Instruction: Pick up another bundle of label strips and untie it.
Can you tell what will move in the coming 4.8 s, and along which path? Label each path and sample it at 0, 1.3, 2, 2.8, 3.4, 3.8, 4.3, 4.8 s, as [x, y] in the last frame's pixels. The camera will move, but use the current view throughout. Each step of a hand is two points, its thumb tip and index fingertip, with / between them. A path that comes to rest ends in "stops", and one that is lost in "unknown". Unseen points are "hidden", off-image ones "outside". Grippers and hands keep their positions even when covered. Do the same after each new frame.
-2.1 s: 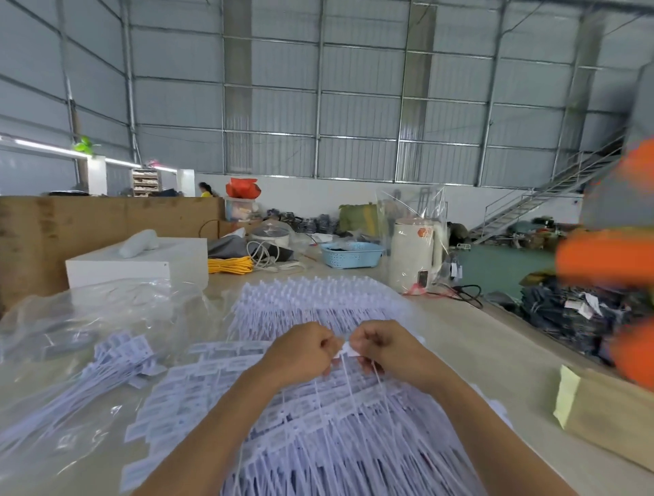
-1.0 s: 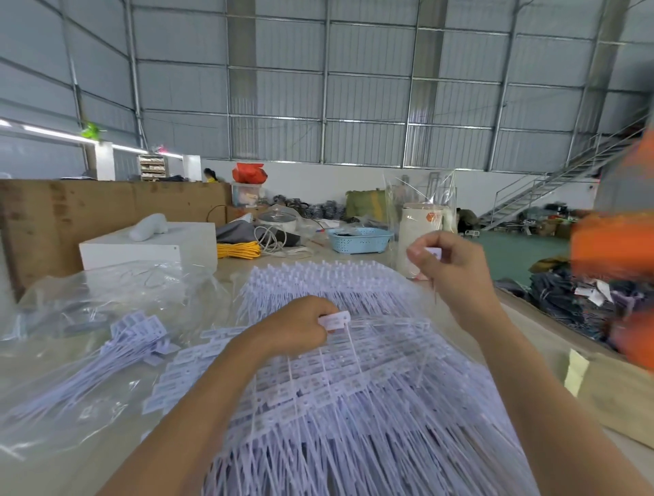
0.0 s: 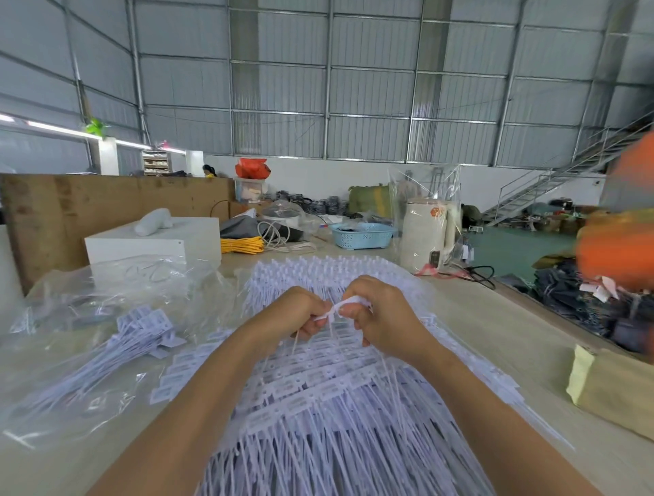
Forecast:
white plastic label tie strip: [335, 319] [329, 324] [326, 328] [415, 258] [369, 294] [371, 278] [210, 297] [151, 329]
left hand: [330, 304]/[321, 321] [321, 336]/[320, 300] [315, 314]/[303, 332] [313, 291]/[305, 314] [383, 326]/[373, 311] [364, 283]/[365, 287] [194, 303]/[200, 310] [125, 335]/[128, 344]
right hand: [341, 303]/[342, 309] [321, 306]/[324, 315] [324, 320]/[328, 330] [421, 219]/[415, 223] [367, 263]/[366, 269] [373, 249]/[367, 266] [216, 283]/[224, 278] [211, 332]/[218, 323]

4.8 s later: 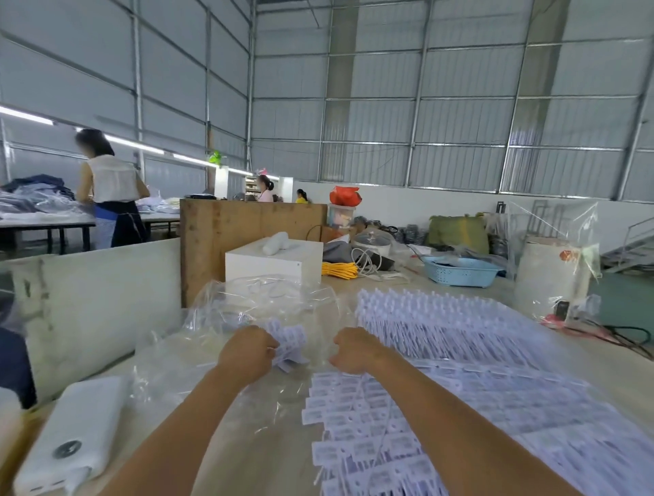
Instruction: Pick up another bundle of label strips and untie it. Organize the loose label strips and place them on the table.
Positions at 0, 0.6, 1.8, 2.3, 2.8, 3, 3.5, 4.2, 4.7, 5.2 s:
white plastic label tie strip: [342, 381] [342, 381] [499, 405] [504, 407] [495, 401] [495, 398] [496, 385] [495, 391] [503, 384] [505, 388]
left hand: [265, 347]/[264, 355] [387, 346]/[388, 352] [522, 408]/[514, 419] [521, 388]/[502, 409] [505, 391]/[497, 401] [509, 387]/[501, 398] [496, 380]/[504, 393] [506, 381]/[491, 400] [528, 386]/[522, 399] [507, 387]/[501, 394]
right hand: [336, 358]/[339, 349] [406, 341]/[412, 342] [534, 381]/[531, 409] [528, 403]/[537, 417] [516, 400]/[521, 408] [516, 394]/[522, 403] [509, 380]/[514, 397] [518, 382]/[516, 392] [539, 373]/[542, 379] [537, 364]/[541, 370]

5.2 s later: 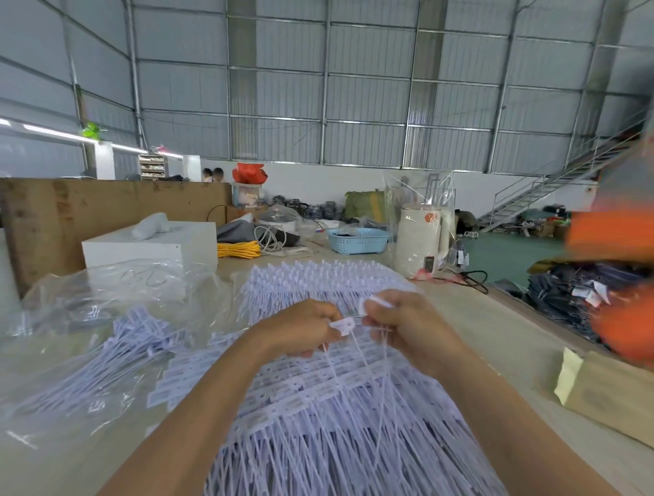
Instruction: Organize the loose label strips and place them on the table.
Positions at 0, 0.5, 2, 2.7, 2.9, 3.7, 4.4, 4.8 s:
white plastic label tie strip: [354, 332] [341, 325] [425, 296] [339, 330] [348, 314] [281, 303] [129, 337] hidden
left hand: [343, 330]/[337, 337] [333, 326]/[323, 326] [305, 291]/[316, 291] [334, 281]/[329, 285] [343, 280]/[321, 272] [271, 304]/[276, 295] [107, 341]/[114, 337] [183, 298]/[179, 288]
right hand: [362, 307]/[363, 311] [334, 310]/[334, 307] [413, 246]/[406, 245] [324, 304]/[324, 302] [341, 286]/[339, 293] [282, 270]/[291, 275] [196, 334]/[210, 330] [211, 309]/[230, 311]

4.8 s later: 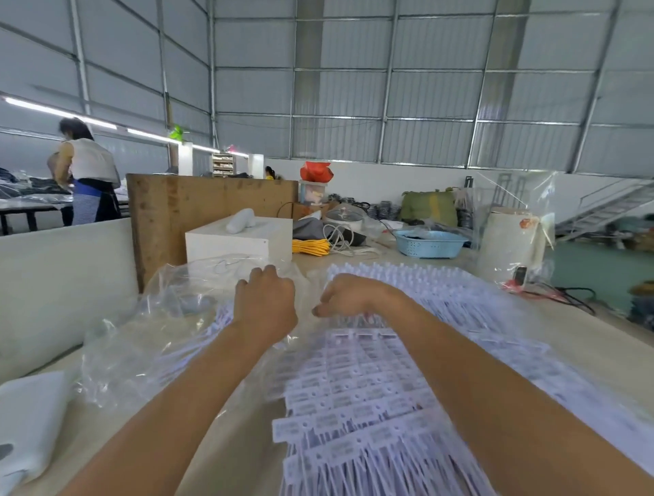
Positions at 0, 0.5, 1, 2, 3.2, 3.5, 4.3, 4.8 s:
white plastic label tie strip: [363, 335] [428, 339] [431, 303] [438, 358] [513, 350] [518, 354] [520, 361] [508, 354]
left hand: [288, 296]/[283, 285] [383, 330]/[373, 334] [416, 290]/[403, 282] [359, 353]/[350, 326] [528, 342]/[512, 340] [516, 338]/[500, 364] [513, 353]/[517, 366] [519, 350]/[520, 358]
right hand: [314, 309]/[329, 313] [489, 336]/[493, 343] [500, 336]/[505, 296] [528, 380]/[522, 343] [536, 348]/[547, 361] [525, 349]/[540, 364] [530, 358]/[533, 363] [565, 345]/[572, 361]

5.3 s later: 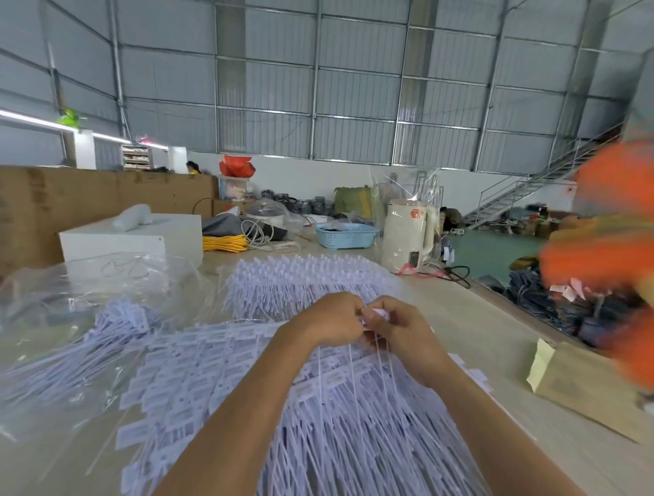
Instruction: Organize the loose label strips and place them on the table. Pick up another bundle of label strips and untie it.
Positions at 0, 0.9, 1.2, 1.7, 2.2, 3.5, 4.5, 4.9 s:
white plastic label tie strip: [368, 325] [357, 325] [355, 320] [361, 327] [360, 325] [363, 324] [440, 316] [379, 321]
left hand: [361, 320]/[364, 322] [353, 319]/[339, 329] [360, 304]/[346, 321] [357, 323]/[349, 328] [352, 308]/[341, 329] [355, 334]/[357, 316] [352, 281]/[335, 303] [337, 330]/[353, 329]
right hand: [362, 311]/[363, 322] [364, 316]/[363, 321] [426, 292]/[423, 299] [359, 310]/[359, 321] [363, 312]/[363, 319] [360, 315]/[361, 317] [452, 279]/[448, 279] [374, 305]/[372, 307]

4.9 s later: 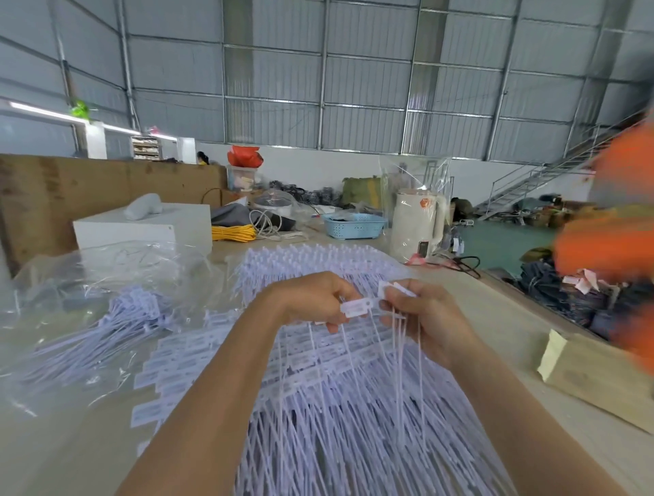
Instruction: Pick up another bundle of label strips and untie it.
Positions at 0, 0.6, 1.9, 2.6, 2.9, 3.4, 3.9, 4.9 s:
white plastic label tie strip: [388, 309] [378, 309] [448, 291] [359, 271] [217, 288] [113, 321] hidden hidden
white plastic label tie strip: hidden hidden hidden [221, 334] [221, 334] [221, 334] [221, 334] [341, 313]
left hand: [346, 317]/[362, 317] [353, 310]/[356, 299] [358, 305]/[342, 326] [346, 279]/[352, 280] [186, 299]/[202, 309] [73, 323]/[96, 317] [141, 309]/[127, 308] [364, 314]/[363, 304]
right hand: [383, 293]/[381, 295] [368, 299]/[371, 289] [449, 261]/[438, 257] [362, 238]/[364, 253] [220, 266]/[226, 261] [183, 303]/[199, 291] [183, 310]/[195, 298] [402, 301]/[406, 310]

